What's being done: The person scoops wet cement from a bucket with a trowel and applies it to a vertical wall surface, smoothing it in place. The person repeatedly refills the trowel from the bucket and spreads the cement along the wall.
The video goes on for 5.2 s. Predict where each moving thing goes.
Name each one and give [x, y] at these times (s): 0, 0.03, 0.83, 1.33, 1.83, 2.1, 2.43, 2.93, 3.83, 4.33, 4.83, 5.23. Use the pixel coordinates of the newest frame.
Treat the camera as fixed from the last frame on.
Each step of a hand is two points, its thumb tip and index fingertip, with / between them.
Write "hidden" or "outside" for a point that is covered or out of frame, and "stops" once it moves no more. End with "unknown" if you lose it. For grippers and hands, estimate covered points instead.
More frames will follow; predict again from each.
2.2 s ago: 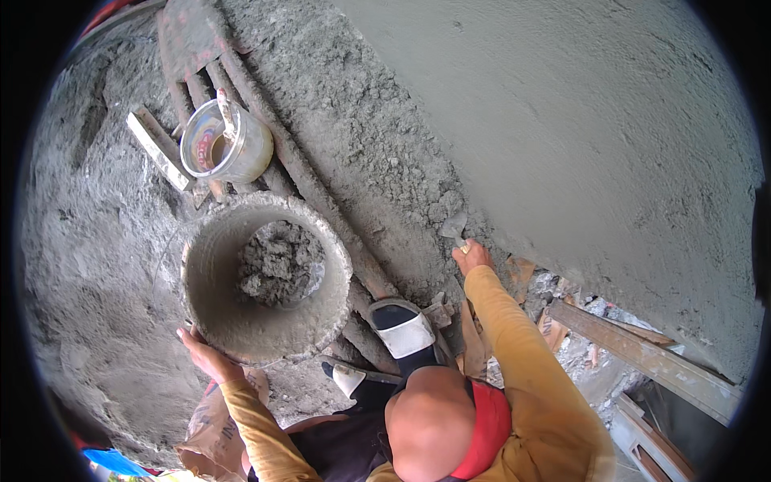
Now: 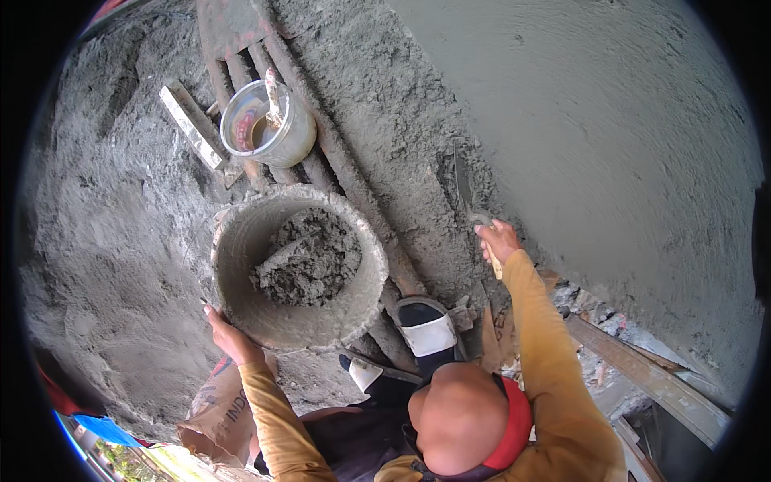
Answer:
steel trowel with wooden handle: [470, 207] [463, 211] [507, 278] [487, 259] [488, 258] [477, 237] [493, 219] [496, 284] [474, 222] [479, 217] [515, 205] [462, 136]
gray cement-crusted mortar bucket: [299, 269] [298, 270] [293, 268] [289, 267] [294, 268] [289, 269] [292, 270] [291, 269] [293, 268] [301, 260] [307, 250] [308, 247]
left hand: [205, 310]/[228, 300] [205, 310]/[228, 300] [203, 305]/[223, 299] [203, 303]/[219, 302] [204, 307]/[224, 299] [203, 304]/[222, 299] [203, 307]/[221, 301] [203, 305]/[221, 300] [204, 306]/[221, 301] [205, 302]/[225, 296] [211, 295]/[230, 288] [211, 288]/[233, 283]
right hand: [469, 234]/[470, 234] [471, 239]/[472, 238] [501, 311]/[512, 303] [486, 285]/[496, 279] [489, 285]/[499, 279] [479, 261]/[488, 254] [490, 252]/[500, 247] [506, 304]/[514, 300] [482, 232]/[496, 236] [486, 229]/[497, 235] [523, 240]/[539, 230] [493, 220]/[509, 184]

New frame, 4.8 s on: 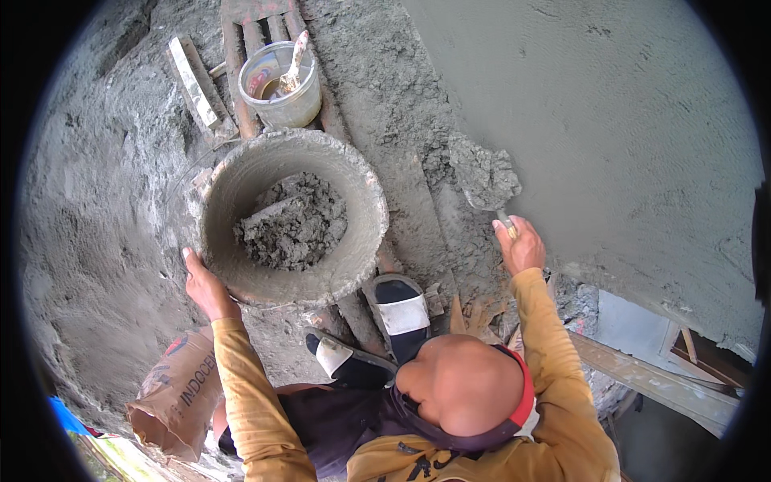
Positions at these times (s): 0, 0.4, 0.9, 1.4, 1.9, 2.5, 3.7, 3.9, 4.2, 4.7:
steel trowel with wooden handle: [493, 195] [471, 116] [452, 229] [440, 195] [446, 185] [453, 199] [441, 179] [435, 158] [432, 154] [438, 152]
gray cement-crusted mortar bucket: [292, 218] [296, 213] [276, 242] [282, 251] stops
left hand: [187, 248]/[203, 250] [187, 242]/[207, 244] [177, 262]/[194, 266] [178, 269]/[196, 275] [178, 265]/[191, 270] [180, 266]/[199, 272] [180, 265]/[184, 269] [182, 263]/[184, 268] [181, 269]/[182, 272] [181, 267]/[188, 269]
right hand: [499, 225]/[512, 219] [490, 185]/[502, 161] [455, 247]/[466, 247] [440, 201]/[448, 201] [443, 189]/[448, 195] [458, 209]/[463, 213] [446, 196]/[452, 199] [431, 162]/[436, 170] [431, 159]/[434, 169] [439, 170]/[444, 172]

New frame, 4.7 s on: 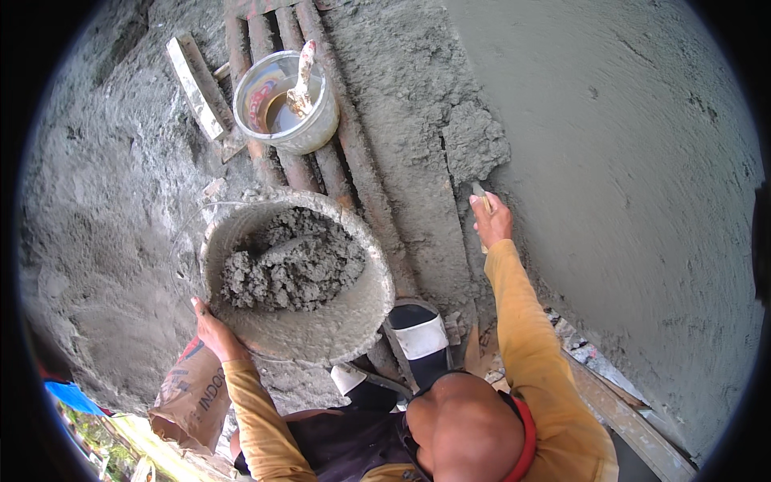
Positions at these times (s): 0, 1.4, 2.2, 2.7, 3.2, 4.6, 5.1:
steel trowel with wooden handle: [475, 176] [429, 184] [421, 225] [448, 211] [467, 225] [473, 168] [394, 219]
right hand: [474, 198]/[480, 197] [438, 226]/[449, 207] [439, 259]/[447, 240] [472, 235]/[471, 227] [490, 243]/[485, 243] [471, 192]/[484, 185] [448, 295]/[458, 256]

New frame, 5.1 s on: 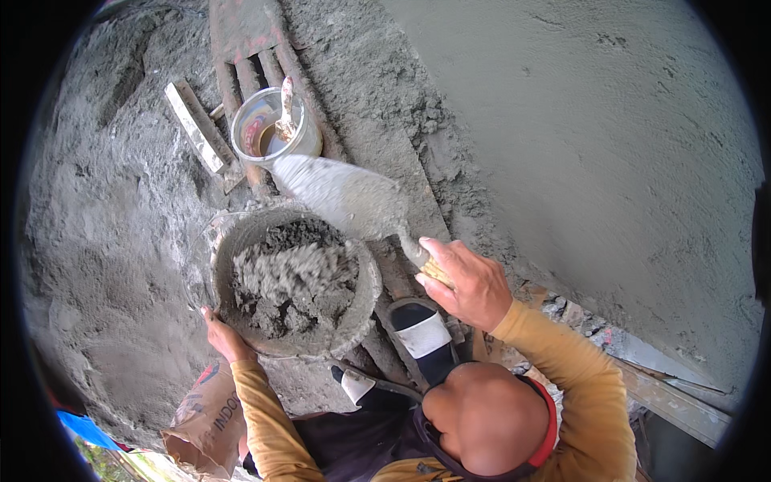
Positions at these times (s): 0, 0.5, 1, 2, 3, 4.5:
steel trowel with wooden handle: [373, 213] [459, 250] [464, 225] [453, 188] [457, 143] [437, 145]
gray cement-crusted mortar bucket: [295, 281] [291, 283] [288, 288] [291, 289] [299, 286] [306, 307]
left hand: [201, 310]/[219, 308] [200, 311]/[219, 312] [200, 315]/[207, 314] [201, 315]/[215, 314] [203, 314]/[221, 315] [210, 330]/[211, 327]
right hand: [432, 277]/[435, 239] [476, 275]/[481, 269] [472, 252]/[483, 248] [458, 210]/[469, 206] [471, 189]/[482, 171] [438, 153]/[450, 146]

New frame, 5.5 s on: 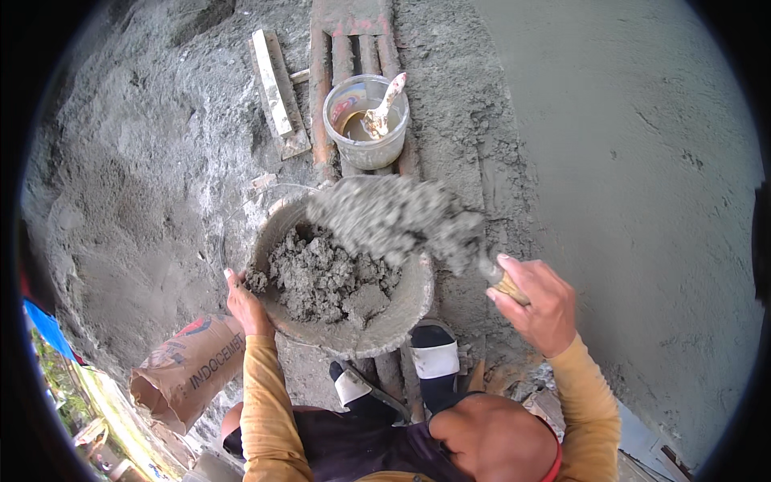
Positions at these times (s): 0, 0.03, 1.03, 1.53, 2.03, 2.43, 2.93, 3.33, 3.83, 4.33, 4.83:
steel trowel with wooden handle: [458, 241] [442, 209] [469, 147] [447, 122] [444, 182] [353, 264] [385, 229] [397, 221] [524, 286] [376, 467] [376, 448]
left hand: [228, 272]/[246, 271] [227, 272]/[245, 270] [226, 281]/[240, 283] [228, 277]/[244, 279] [230, 270]/[249, 267] [227, 272]/[246, 261] [224, 271]/[248, 257] [210, 293]/[215, 280] [305, 346]/[289, 322] [343, 468]/[350, 458] outside
right hand: [505, 291]/[512, 256] [505, 285]/[513, 252] [446, 168]/[463, 163] [444, 127]/[450, 124] [484, 253]/[482, 202] [429, 296]/[411, 264] [475, 278]/[446, 244] [475, 279]/[460, 245] [519, 370]/[529, 364] outside outside

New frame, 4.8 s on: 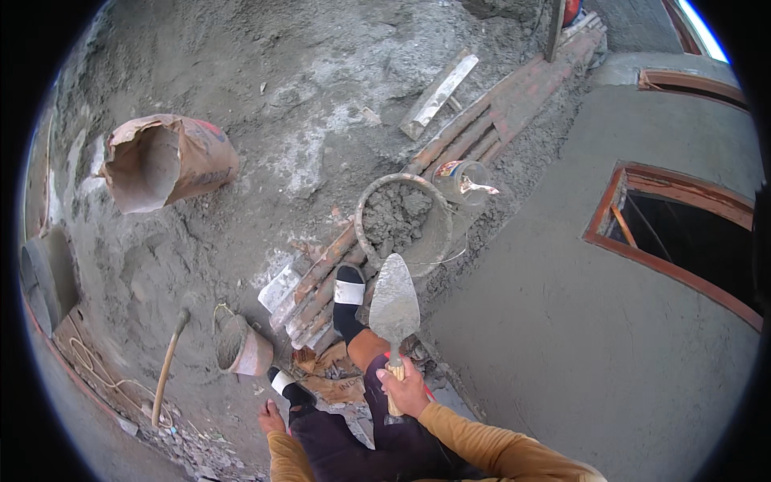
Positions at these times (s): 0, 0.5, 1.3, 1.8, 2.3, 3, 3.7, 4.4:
steel trowel with wooden handle: [394, 319] [414, 370] [392, 383] [497, 349] [495, 352] [518, 350] [596, 228] [635, 160]
pinkish bucket with yellow handle: [243, 346] [243, 346] [231, 355] [187, 387] [109, 315] [438, 19] outside [626, 17]
left hand: [269, 399]/[272, 400] [261, 371]/[265, 373] [233, 377]/[240, 374] [143, 414]/[154, 398] unknown
right hand: [384, 373]/[390, 366] [382, 405]/[388, 400] [370, 417]/[378, 413] [464, 377]/[467, 377] [472, 379]/[470, 379] [510, 369]/[503, 375] [601, 244]/[592, 258] [640, 158]/[631, 169]

